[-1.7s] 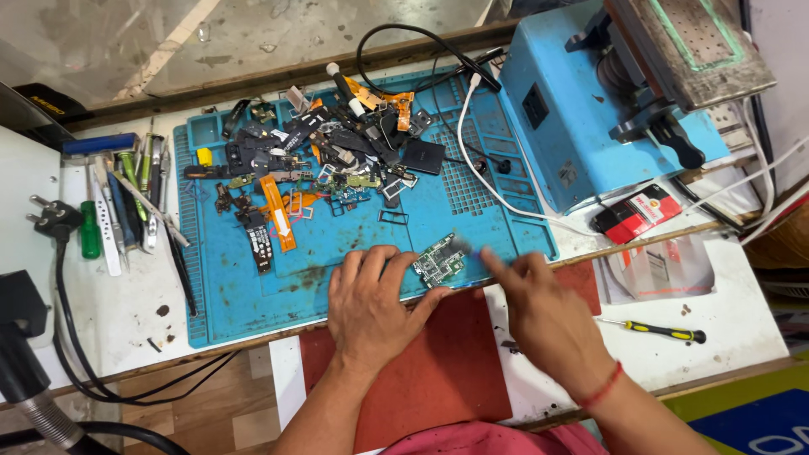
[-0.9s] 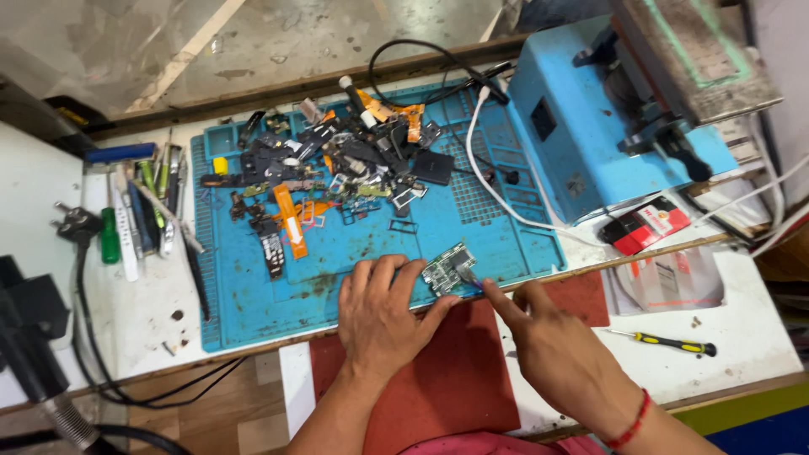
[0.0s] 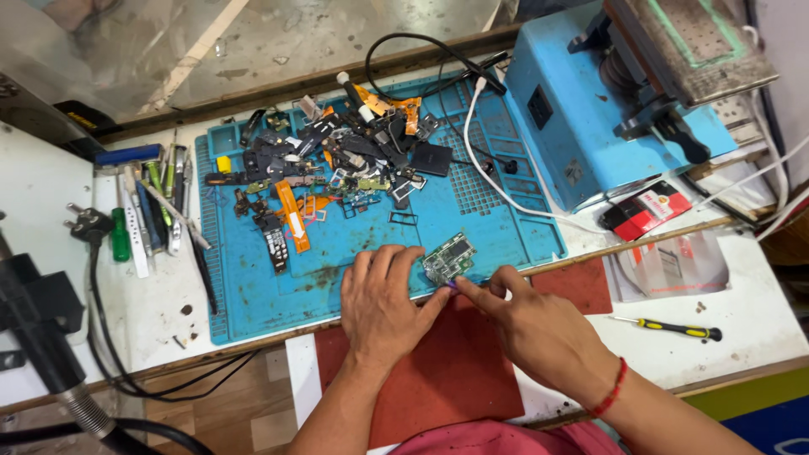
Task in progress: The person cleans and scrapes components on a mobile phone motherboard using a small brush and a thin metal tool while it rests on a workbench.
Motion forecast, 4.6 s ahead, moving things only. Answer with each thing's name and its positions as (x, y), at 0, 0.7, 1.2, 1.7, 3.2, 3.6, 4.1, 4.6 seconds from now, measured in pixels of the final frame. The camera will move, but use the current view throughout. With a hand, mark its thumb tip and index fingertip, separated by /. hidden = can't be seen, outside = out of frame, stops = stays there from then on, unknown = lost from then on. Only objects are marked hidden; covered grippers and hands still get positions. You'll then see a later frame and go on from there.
purple toothbrush: (464, 289) (424, 287) (424, 286) (404, 283) (424, 278) (409, 295) (419, 296) (416, 293)
left hand: (452, 289)/(418, 250) (417, 304)/(423, 293) (419, 309)/(432, 277) (400, 309)/(411, 280) (409, 302)/(421, 270) (397, 311)/(406, 278) (406, 316)/(418, 285) (405, 319)/(416, 285)
right hand: (504, 318)/(457, 279) (473, 305)/(470, 264) (477, 269)/(464, 229) (473, 270)/(458, 233) (472, 262)/(458, 234) (473, 262)/(459, 236) (463, 274)/(454, 238) (468, 270)/(452, 237)

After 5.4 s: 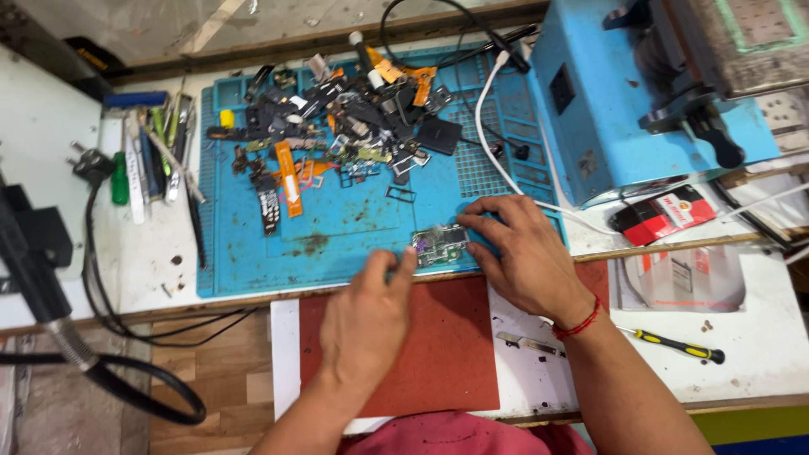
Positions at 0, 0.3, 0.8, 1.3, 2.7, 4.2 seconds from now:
purple toothbrush: (403, 262) (428, 268) (395, 285) (394, 265) (393, 260) (406, 269)
left hand: (398, 287)/(413, 254) (410, 290)/(429, 256) (377, 310)/(400, 270) (381, 288)/(398, 255) (376, 282)/(397, 252) (390, 292)/(413, 261)

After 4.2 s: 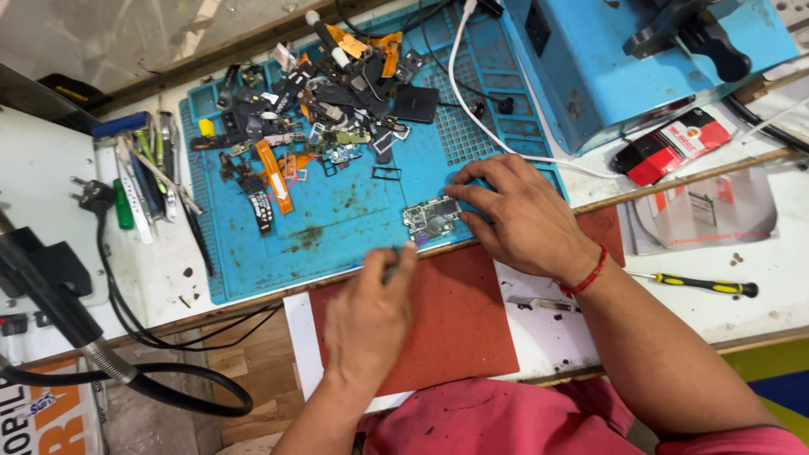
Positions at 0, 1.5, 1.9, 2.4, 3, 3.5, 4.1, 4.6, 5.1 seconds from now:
small green phone motherboard: (431, 217) (416, 227) (419, 226) (421, 231) (406, 225) (426, 217) (438, 222) stops
purple toothbrush: (402, 253) (392, 250) (405, 255) (405, 259) (431, 256) (557, 206) (512, 231) (510, 224) (512, 230)
left hand: (390, 278)/(407, 243) (397, 281)/(400, 250) (393, 283)/(397, 247) (395, 293)/(403, 252) (420, 276)/(447, 259) (463, 239)/(412, 203) (461, 245)/(437, 187) (455, 241)/(429, 183) (448, 253)/(441, 196)
right hand: (464, 219)/(450, 191) (458, 220)/(440, 193) (460, 219)/(442, 193) (460, 222)/(443, 197) (467, 316)/(455, 279) (572, 241)/(561, 202) (541, 266)/(512, 231) (547, 259)/(517, 225) (536, 270)/(513, 235)

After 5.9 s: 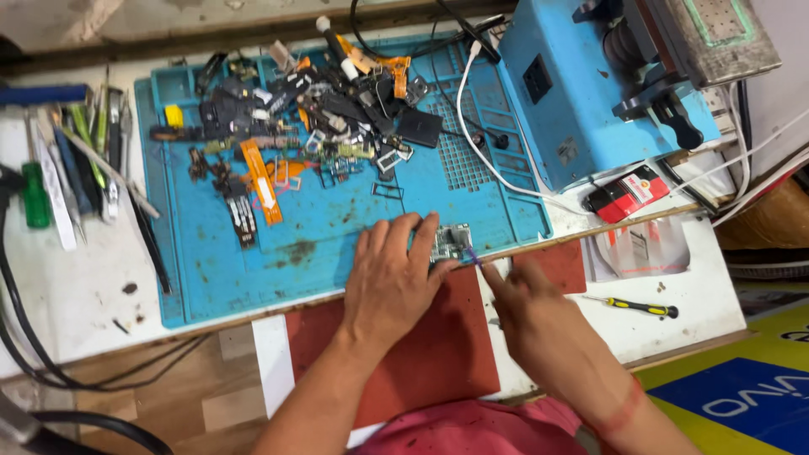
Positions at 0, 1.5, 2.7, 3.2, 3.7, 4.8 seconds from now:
purple toothbrush: (484, 267) (481, 248) (478, 243) (483, 239) (467, 270) (475, 234)
right hand: (501, 294)/(486, 256) (508, 300)/(472, 245) (496, 288)/(476, 245) (502, 283)/(479, 235) (493, 306)/(471, 244) (512, 292)/(485, 234)

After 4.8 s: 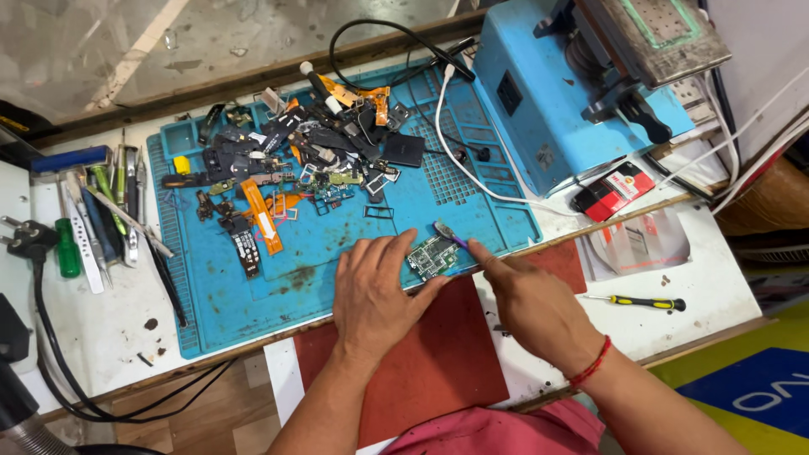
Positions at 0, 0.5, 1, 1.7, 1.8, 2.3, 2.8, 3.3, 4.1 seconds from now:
purple toothbrush: (470, 248) (476, 270) (471, 245) (465, 275) (480, 267) (454, 284) (467, 270) (478, 247) (454, 263)
right hand: (512, 300)/(479, 247) (508, 304)/(478, 253) (507, 288)/(477, 235) (499, 307)/(466, 260) (504, 305)/(482, 252) (493, 308)/(459, 264) (498, 302)/(465, 259) (504, 297)/(470, 255) (492, 302)/(460, 259)

